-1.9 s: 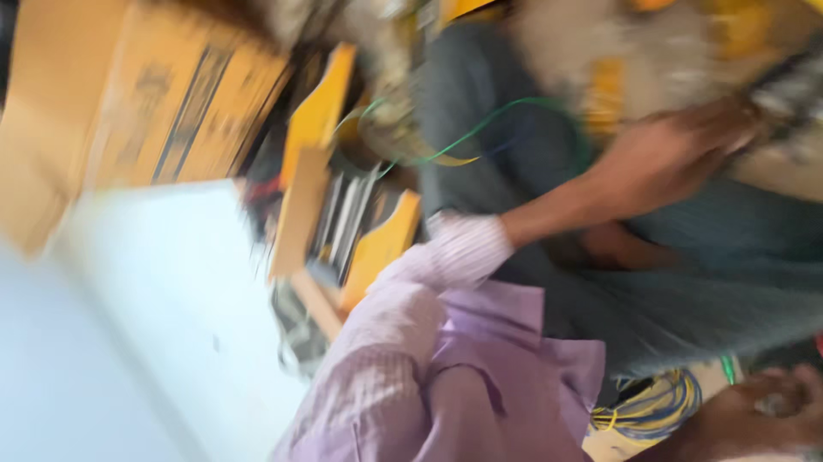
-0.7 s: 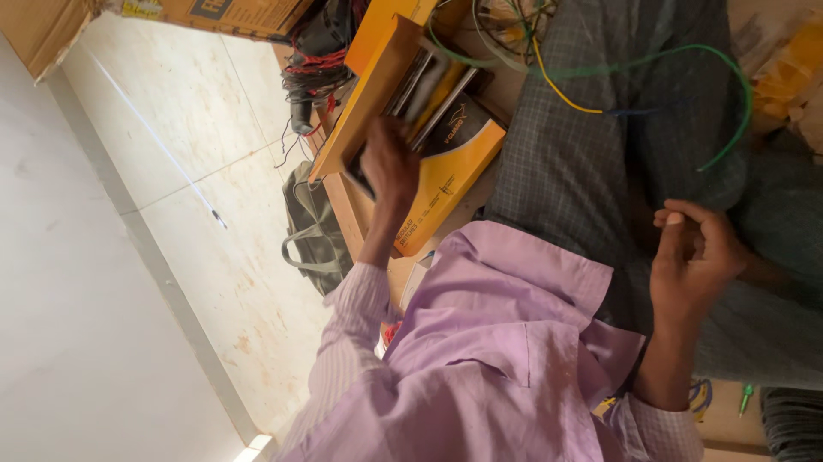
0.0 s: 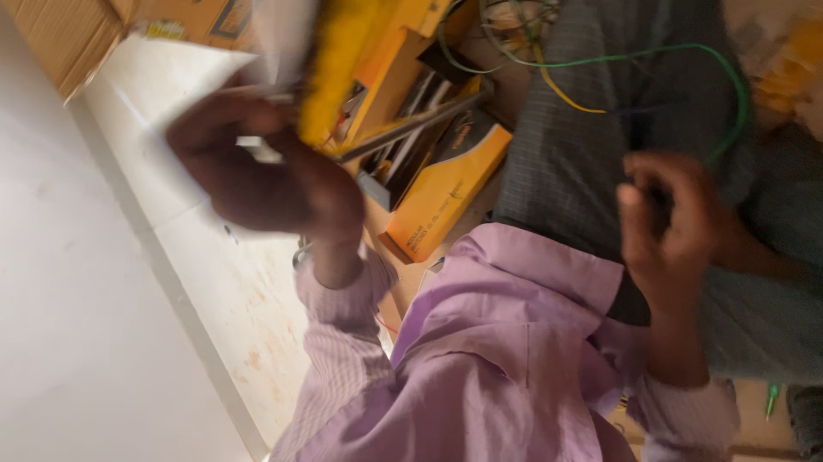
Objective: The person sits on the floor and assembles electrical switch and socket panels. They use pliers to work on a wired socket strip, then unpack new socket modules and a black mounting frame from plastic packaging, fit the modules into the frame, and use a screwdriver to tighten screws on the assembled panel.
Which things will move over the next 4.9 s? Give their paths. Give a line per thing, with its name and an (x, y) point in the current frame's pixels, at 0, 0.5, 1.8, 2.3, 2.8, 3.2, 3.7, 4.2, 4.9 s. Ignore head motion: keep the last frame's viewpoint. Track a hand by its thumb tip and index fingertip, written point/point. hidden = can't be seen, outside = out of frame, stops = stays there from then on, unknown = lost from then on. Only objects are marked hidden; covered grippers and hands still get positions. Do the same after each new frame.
long plastic package with white cover plate: (321, 64) (251, 67) (733, 174) (751, 168) (729, 171) (762, 174) (779, 178) (795, 182) outside
green screwdriver: (772, 398) (772, 398) (772, 398) (765, 340) (756, 268) (748, 194) (737, 199) (748, 197) (768, 244)
left hand: (225, 115)/(213, 103) (260, 47)/(271, 17) (707, 137)/(751, 104) (711, 103)/(766, 84) (739, 126)/(742, 114) (781, 138)/(770, 125) (797, 140)/(802, 133) (807, 156)/(822, 141) outside
right hand: (620, 189)/(639, 163) (451, 229)/(445, 125) (753, 415)/(767, 410) (756, 366)/(767, 385) (793, 460)/(819, 461) (723, 195)/(750, 176) (717, 204)/(747, 181) (721, 212)/(750, 190) (744, 230)/(776, 210)

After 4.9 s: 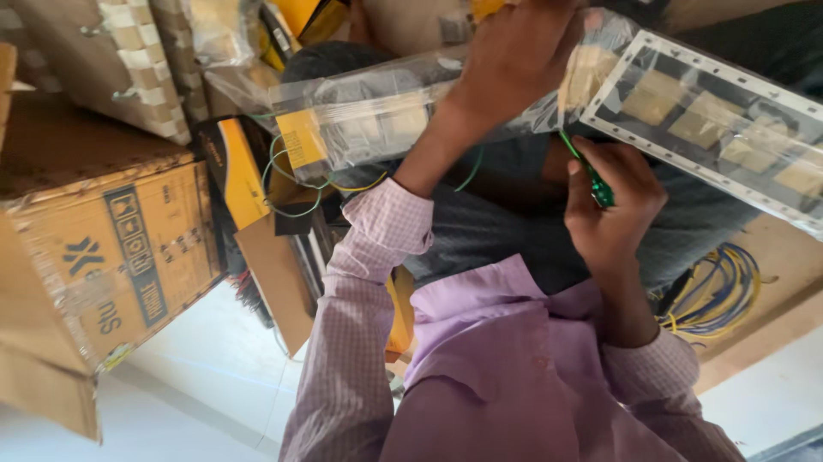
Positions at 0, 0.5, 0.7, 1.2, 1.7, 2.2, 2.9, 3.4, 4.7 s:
long plastic package with white cover plate: (581, 77) (548, 89) (552, 93) (568, 100) (561, 90) (551, 68) (543, 66) (555, 46) (556, 112)
green screwdriver: (589, 173) (559, 163) (553, 151) (536, 123) (533, 112) (535, 96) (521, 100) (534, 67) (524, 128)
left hand: (586, 21)/(579, 1) (526, 86)/(539, 41) (530, 92)/(550, 45) (524, 91)/(536, 74) (531, 74)/(540, 49) (532, 35)/(505, 39) (525, 24)/(513, 29) (508, 36)/(495, 44) (532, 85)/(517, 90)
right hand: (579, 163)/(579, 137) (551, 154)/(545, 131) (545, 142)/(540, 120) (540, 136)/(535, 106) (538, 143)/(534, 108) (540, 100)/(533, 76) (530, 118)/(528, 97) (527, 76)/(517, 44) (517, 147)/(520, 138)

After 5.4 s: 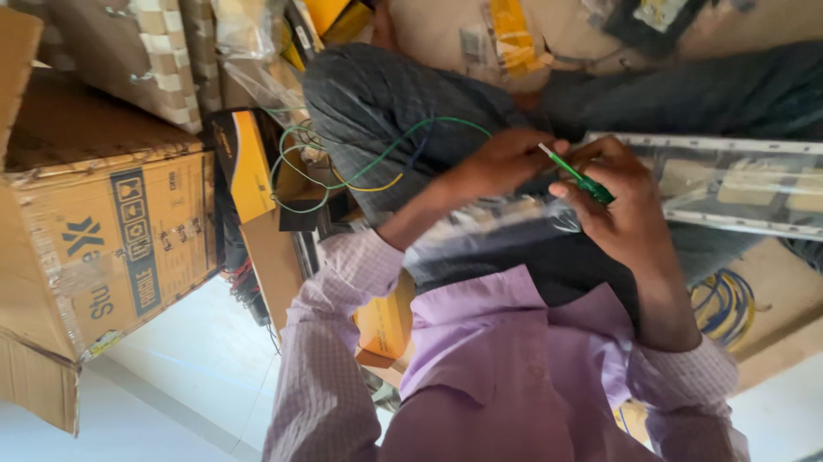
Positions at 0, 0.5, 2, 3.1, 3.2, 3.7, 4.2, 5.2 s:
long plastic package with white cover plate: (553, 205) (565, 172) (566, 187) (569, 213) (560, 210) (562, 222) (557, 230) (547, 263)
black mounting frame: hidden (538, 193) (526, 208) (544, 225) (553, 216) (573, 202) (756, 8) (629, 81)
green screwdriver: (579, 177) (622, 105) (637, 193) (655, 220) (650, 223) (632, 132) (630, 174) (627, 259)
left hand: (558, 159)/(555, 163) (517, 162)/(536, 154) (515, 191)/(519, 177) (530, 185)/(529, 207) (529, 180)/(532, 198) (533, 202)/(525, 208) (480, 241)/(471, 215) (525, 116)/(546, 55)
right hand: (554, 186)/(572, 179) (599, 124)/(620, 135) (625, 183)/(640, 175) (620, 207)/(637, 214) (613, 215)/(631, 217) (622, 160)/(646, 151) (798, 96)/(804, 100) (592, 246)/(615, 217)

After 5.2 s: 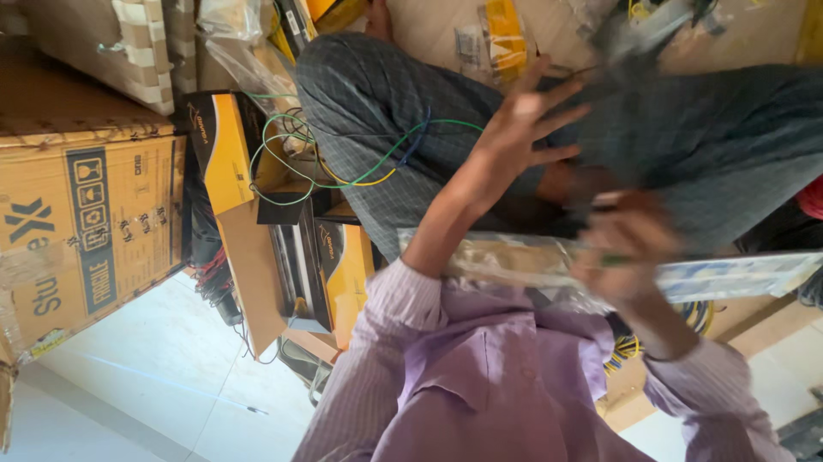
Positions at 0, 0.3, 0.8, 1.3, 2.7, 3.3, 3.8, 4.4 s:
black mounting frame: (624, 90) (577, 126) (554, 171) (546, 167) (566, 217) (527, 235) (512, 233) (542, 235)
green screwdriver: (615, 259) (610, 185) (673, 73) (723, 86) (655, 183) (596, 163) (581, 201) (756, 113)
small clear screw packet: hidden (627, 72) (621, 117) (602, 103) hidden (574, 183) (559, 184) (643, 140)
left hand: (530, 115)/(546, 60) (539, 162)/(567, 97) (512, 191)/(547, 128) (519, 185)/(538, 123) (538, 223)/(552, 179) (561, 182)/(554, 175) (546, 181)/(542, 162) (547, 178)/(560, 172)
right hand: (582, 246)/(605, 219) (596, 194)/(608, 166) (662, 108)/(665, 99) (683, 92)/(685, 80) (626, 135)/(643, 145) (596, 153)/(598, 156) (578, 176)/(573, 179) (695, 151)/(712, 132)

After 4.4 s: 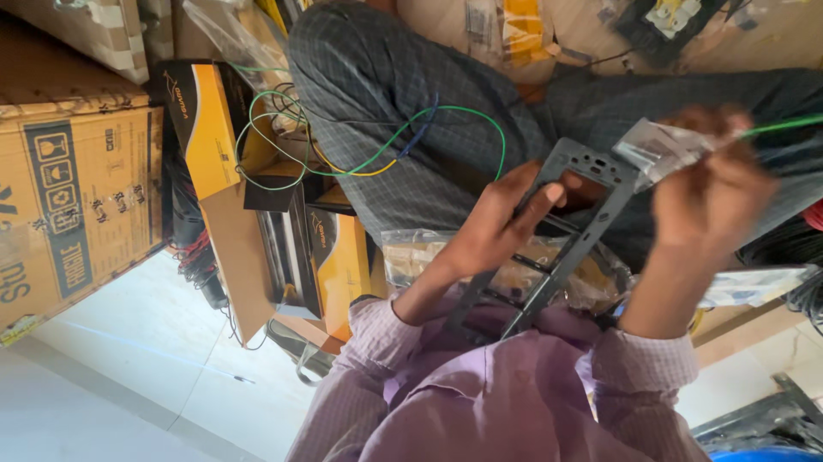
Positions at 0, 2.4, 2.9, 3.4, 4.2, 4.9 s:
black mounting frame: (547, 244) (560, 148) stops
green screwdriver: (778, 126) (790, 21) (769, 21) (742, 21) stops
small clear screw packet: (658, 148) (693, 48) stops
socket module in clear and yellow packet: hidden hidden outside (598, 24) (607, 26) (599, 31)
right hand: (712, 163)/(731, 145) (797, 49)/(819, 25) (692, 27)/outside (621, 35)/(636, 19) (641, 23)/(648, 18) (619, 41)/(633, 19)

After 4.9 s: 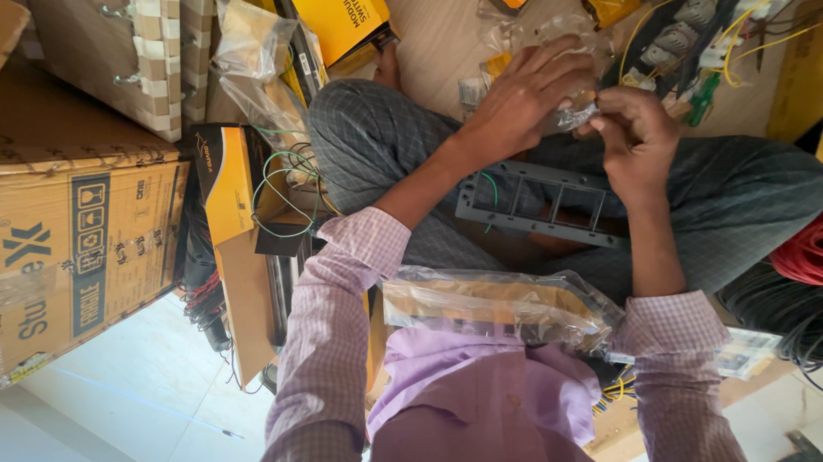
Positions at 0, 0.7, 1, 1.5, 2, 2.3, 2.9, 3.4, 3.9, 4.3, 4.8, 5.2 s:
socket module in clear and yellow packet: (576, 109) (580, 115) (581, 122) (598, 253) (667, 352) (664, 436) (549, 234) (543, 140) (559, 194) (596, 168) (574, 177) (585, 163)
left hand: (549, 108)/(588, 82) (545, 117)/(574, 83) (561, 121)/(578, 105) (612, 331)/(626, 329) outside (670, 457)/(673, 447) (581, 167)/(571, 188) (549, 109)/(550, 124) (578, 139)/(571, 153) (616, 166)/(594, 131) (513, 92)/(535, 115) (543, 110)/(542, 121)
right hand: (594, 117)/(604, 100) (601, 111)/(602, 105) (606, 107)/(608, 113) (612, 294)/(619, 300) (534, 409)/(544, 418) (518, 417)/(527, 426) (581, 210)/(581, 215) (681, 233)/(693, 229) (617, 189)/(626, 164) (611, 159)/(624, 158) (635, 213)/(635, 194) (593, 188)/(633, 172)

